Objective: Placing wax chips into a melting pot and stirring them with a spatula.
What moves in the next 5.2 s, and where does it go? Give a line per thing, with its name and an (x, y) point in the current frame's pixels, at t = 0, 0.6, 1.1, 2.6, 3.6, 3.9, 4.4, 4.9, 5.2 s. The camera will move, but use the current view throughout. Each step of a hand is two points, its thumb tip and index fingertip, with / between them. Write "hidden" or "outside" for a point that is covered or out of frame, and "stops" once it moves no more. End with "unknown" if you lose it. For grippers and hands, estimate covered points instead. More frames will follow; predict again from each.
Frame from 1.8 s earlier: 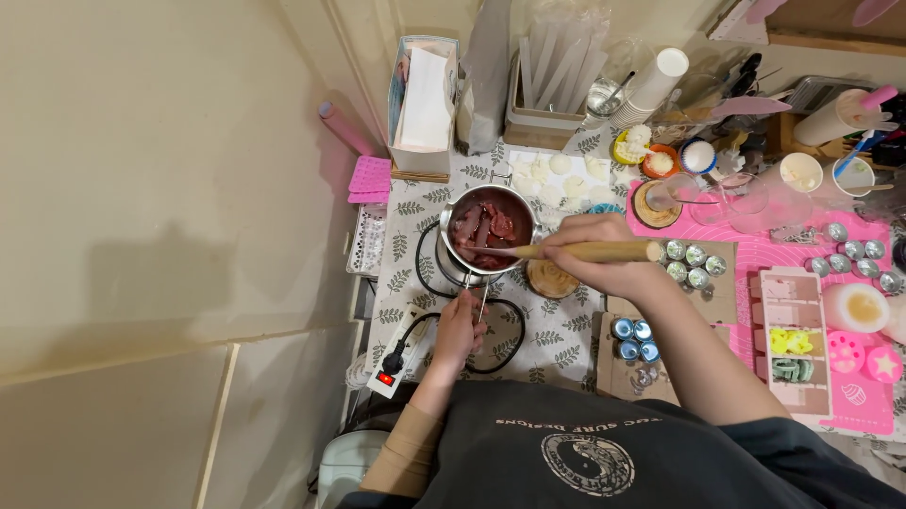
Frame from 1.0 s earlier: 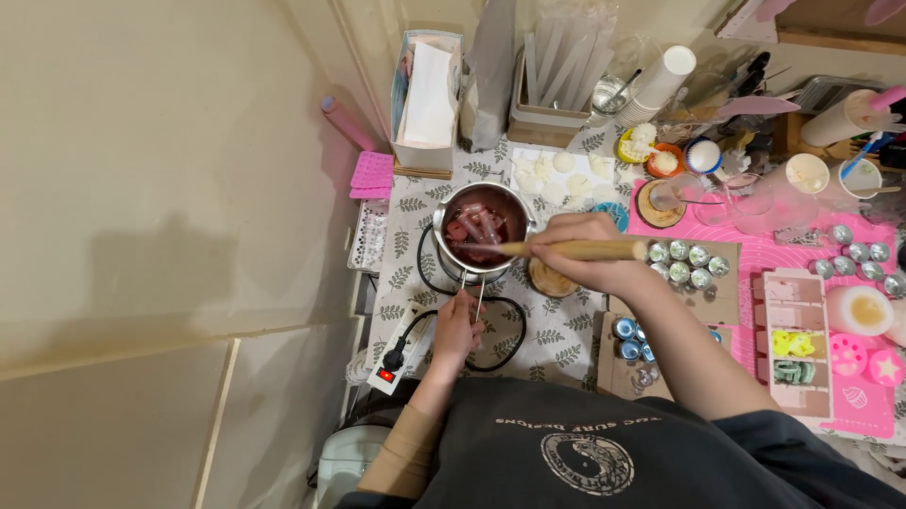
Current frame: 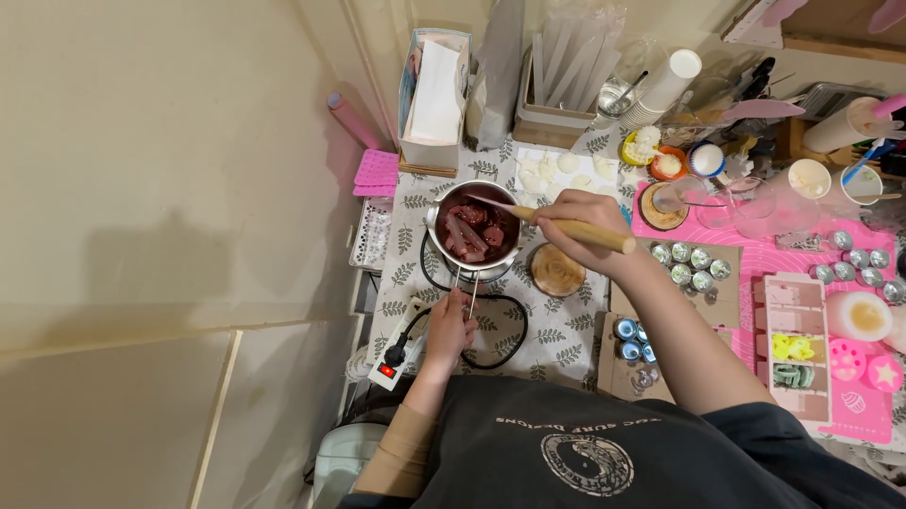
pink spatula with wooden handle: (545, 221) (546, 238) (558, 250) (547, 254) (547, 234) (549, 257) (569, 236) (568, 233) (555, 231)
right hand: (543, 223)/(536, 221) (533, 240)/(526, 237) (555, 254)/(550, 252) (541, 261)/(533, 258) (544, 237)/(539, 232) (546, 263)/(537, 256) (562, 237)/(556, 237) (559, 234)/(556, 235) (549, 233)/(543, 229)

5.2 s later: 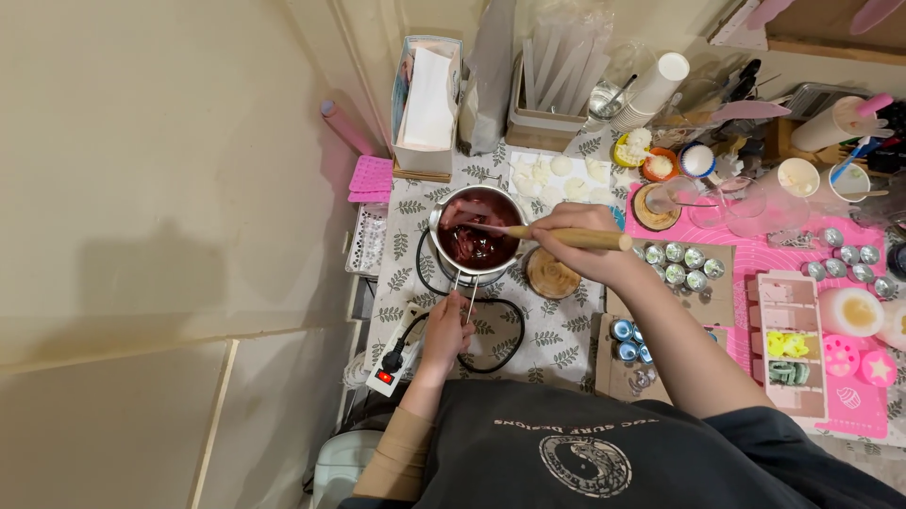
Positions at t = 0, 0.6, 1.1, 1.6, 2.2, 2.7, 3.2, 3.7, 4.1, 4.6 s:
pink spatula with wooden handle: (545, 233) (533, 243) (547, 242) (529, 231) (530, 236) (534, 228) (531, 221) (528, 218) (521, 217) (558, 203)
right hand: (539, 235)/(534, 231) (524, 246)/(519, 241) (536, 242)/(533, 240) (524, 234)/(520, 231) (522, 239)/(517, 235) (525, 222)/(521, 222) (521, 215)/(516, 215) (518, 212)/(515, 212) (514, 210)/(508, 211) (549, 190)/(540, 197)

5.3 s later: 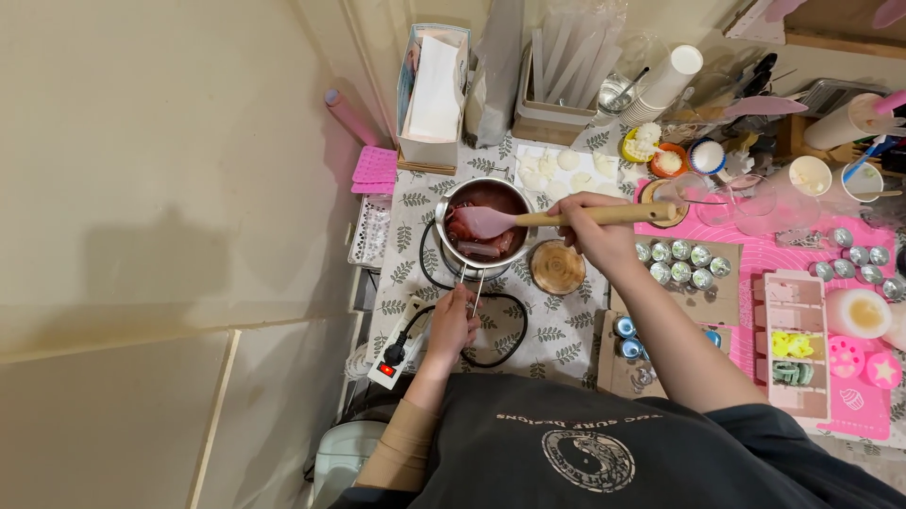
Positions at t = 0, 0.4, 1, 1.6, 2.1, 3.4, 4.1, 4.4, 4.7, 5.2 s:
pink spatula with wooden handle: (562, 218) (565, 237) (565, 216) (582, 223) (559, 250) (578, 213) (559, 219) (587, 197) (583, 213) (580, 218)
right hand: (565, 202)/(554, 214) (563, 225)/(553, 232) (558, 224)/(563, 207) (580, 238)/(577, 222) (565, 252)/(561, 246) (591, 190)/(587, 206) (551, 219)/(557, 219) (589, 175)/(583, 192) (600, 191)/(588, 205) (597, 200)/(584, 214)

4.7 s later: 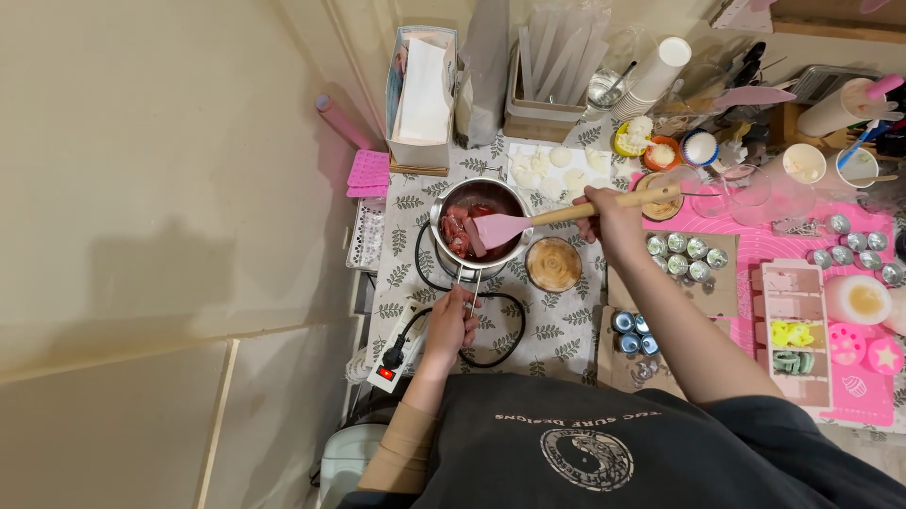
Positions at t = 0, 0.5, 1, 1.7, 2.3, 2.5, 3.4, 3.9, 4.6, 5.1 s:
pink spatula with wooden handle: (573, 212) (570, 217) (536, 256) (576, 210) (578, 227) (566, 238) (565, 237) (557, 237) stops
right hand: (590, 190)/(579, 204) (586, 199)/(574, 213) (525, 253)/(534, 258) (589, 188)/(579, 203) (605, 205)/(591, 217) (567, 226)/(565, 237) (596, 222)/(566, 232) (611, 244)/(569, 228) (586, 237)/(545, 228) (601, 240)/(549, 225)

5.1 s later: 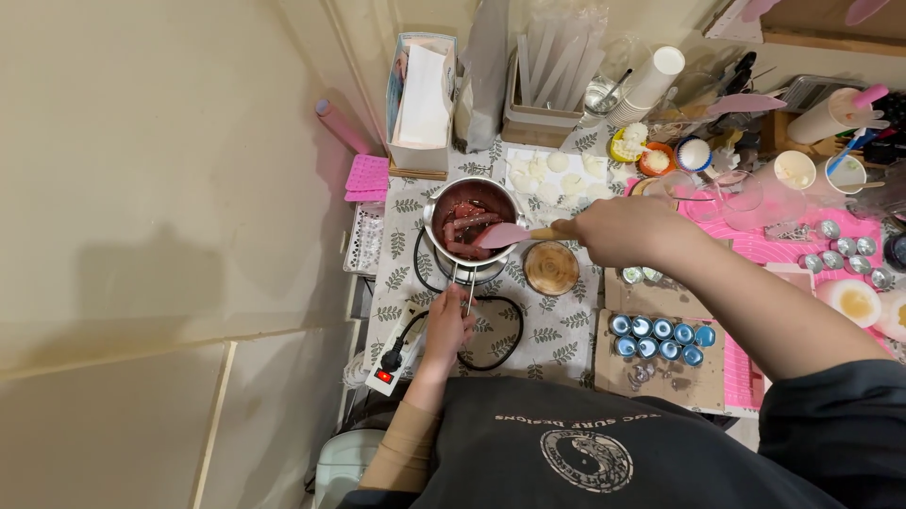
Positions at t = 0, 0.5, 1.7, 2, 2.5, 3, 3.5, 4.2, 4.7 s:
pink spatula with wooden handle: (559, 232) (552, 228) (553, 225) (553, 240) (556, 235) (552, 232) (545, 225) (554, 232) (537, 226)
right hand: (602, 242)/(551, 228) (577, 237)/(546, 224) (575, 236)/(544, 223) (565, 249)/(547, 236) (577, 246)/(555, 233) (568, 246)/(546, 227) (568, 236)/(540, 218) (568, 241)/(550, 228) (552, 237)/(536, 220)

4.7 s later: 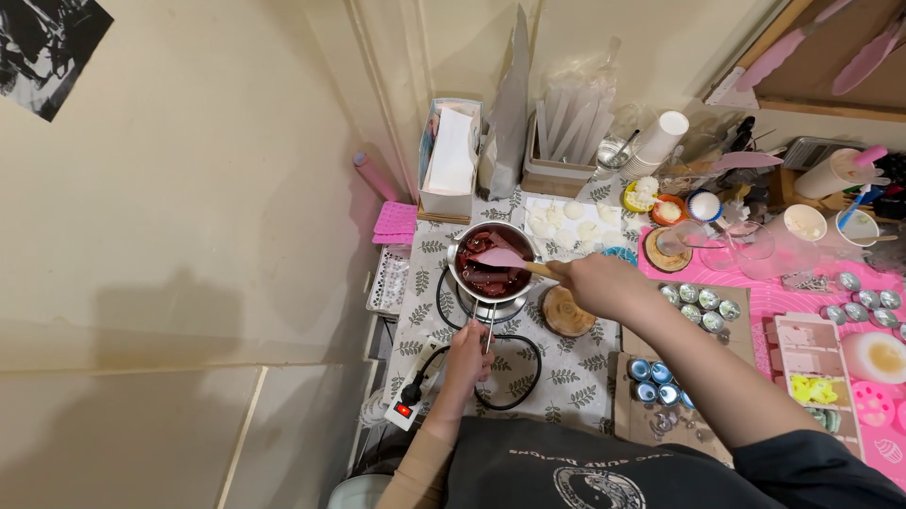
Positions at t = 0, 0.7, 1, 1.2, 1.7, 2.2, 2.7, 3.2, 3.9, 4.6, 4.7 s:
pink spatula with wooden handle: (549, 271) (555, 279) (552, 293) (552, 280) (549, 284) (570, 286) (557, 272) (564, 274) (546, 271) (554, 278) (548, 273)
right hand: (564, 282)/(549, 266) (580, 289)/(555, 274) (563, 300)/(547, 286) (574, 290)/(547, 273) (559, 292)/(539, 283) (586, 290)/(566, 285) (587, 279)/(555, 268) (581, 278)/(562, 273) (561, 276)/(545, 269) (570, 281)/(551, 275) (561, 277)/(545, 271)

